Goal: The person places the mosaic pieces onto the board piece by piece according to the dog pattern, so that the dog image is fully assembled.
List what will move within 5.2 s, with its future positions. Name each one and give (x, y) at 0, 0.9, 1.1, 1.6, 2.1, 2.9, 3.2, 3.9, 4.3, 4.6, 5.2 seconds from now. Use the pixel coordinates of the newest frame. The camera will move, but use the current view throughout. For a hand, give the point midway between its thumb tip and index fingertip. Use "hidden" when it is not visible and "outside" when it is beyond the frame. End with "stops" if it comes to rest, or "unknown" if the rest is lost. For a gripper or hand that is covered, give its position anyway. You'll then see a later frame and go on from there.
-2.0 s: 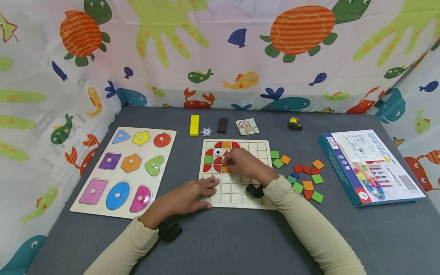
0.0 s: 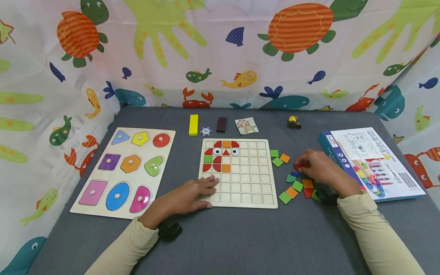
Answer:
red quarter-circle tile: (298, 167) (250, 157) (239, 159) (234, 160) stops
red quarter-circle tile: (307, 170) (307, 170) (307, 170) (307, 170) (305, 168) (303, 166) (288, 158) (238, 168) stops
right hand: (297, 167) (251, 155) (240, 156) (235, 158) (278, 154) (302, 168) (286, 160) (237, 165) (234, 168) (239, 164) (293, 161)

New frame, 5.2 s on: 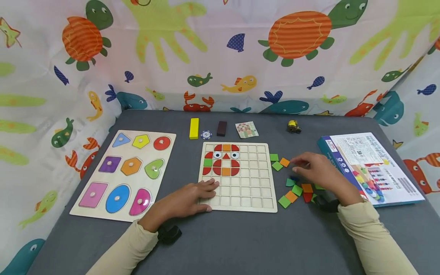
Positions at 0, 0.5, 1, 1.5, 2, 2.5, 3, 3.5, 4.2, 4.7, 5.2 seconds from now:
green square tile: (318, 184) (318, 185) (309, 183) (256, 179) (227, 179) stops
green square tile: (274, 157) (274, 157) (274, 157) (274, 157) (274, 157) (274, 157) (276, 158) (277, 159) (230, 184) (225, 190) (225, 190)
right hand: (293, 165) (315, 185) (305, 182) (257, 175) (226, 175) (226, 178) (261, 155) (275, 158) (232, 179) (226, 186) (270, 168)

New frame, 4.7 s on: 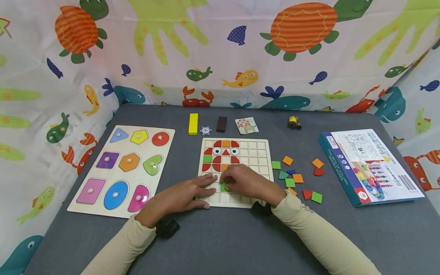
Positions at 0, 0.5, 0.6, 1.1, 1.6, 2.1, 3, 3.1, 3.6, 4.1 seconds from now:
green square tile: (276, 165) (276, 165) (276, 164) (272, 168) (227, 194) (223, 198) stops
orange square tile: (287, 160) (287, 160) (287, 160) (287, 160) (287, 160) (287, 160) (287, 158) (290, 157) (278, 157) (236, 177)
right hand: (226, 183) (270, 165) (274, 165) (272, 167) (229, 191) (224, 197) (287, 158) (288, 157) (277, 157) (235, 175)

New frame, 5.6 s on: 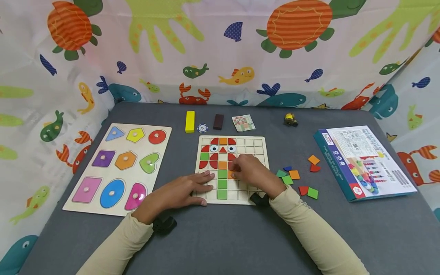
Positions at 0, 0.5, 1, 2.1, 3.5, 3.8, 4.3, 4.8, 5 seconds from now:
orange square tile: (294, 174) (295, 175) (295, 177) (233, 185) stops
red quarter-circle tile: (314, 168) (314, 168) (314, 168) (314, 168) (305, 168) (299, 158) (274, 153) (243, 150) (240, 148)
right hand: (232, 174) (257, 165) (294, 173) (232, 182) (303, 168) (297, 157) (274, 151) (244, 148) (241, 146)

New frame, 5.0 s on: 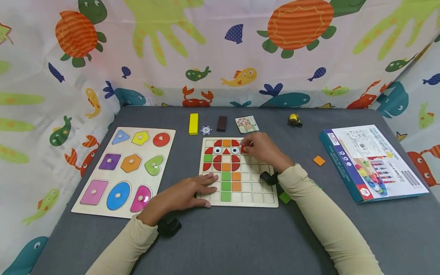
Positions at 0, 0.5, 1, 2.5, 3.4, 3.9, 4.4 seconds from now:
green square tile: (291, 182) (291, 182) (291, 182) (270, 173) (245, 158) stops
right hand: (244, 148) (244, 149) (255, 147) (270, 169) (251, 150) (286, 169) (303, 193)

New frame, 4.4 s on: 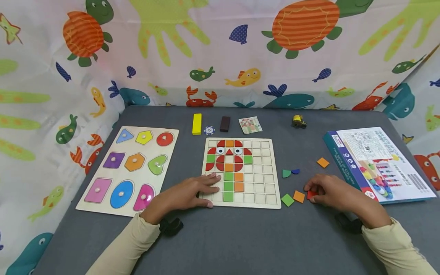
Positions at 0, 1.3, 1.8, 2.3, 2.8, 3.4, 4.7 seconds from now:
red quarter-circle tile: (311, 195) (249, 166) stops
orange square tile: (299, 196) (299, 196) (299, 196) (299, 196) (298, 193) (260, 173) (249, 178)
right hand: (306, 194) (248, 165) (249, 162) (284, 179) (296, 192) (259, 170) (300, 160)

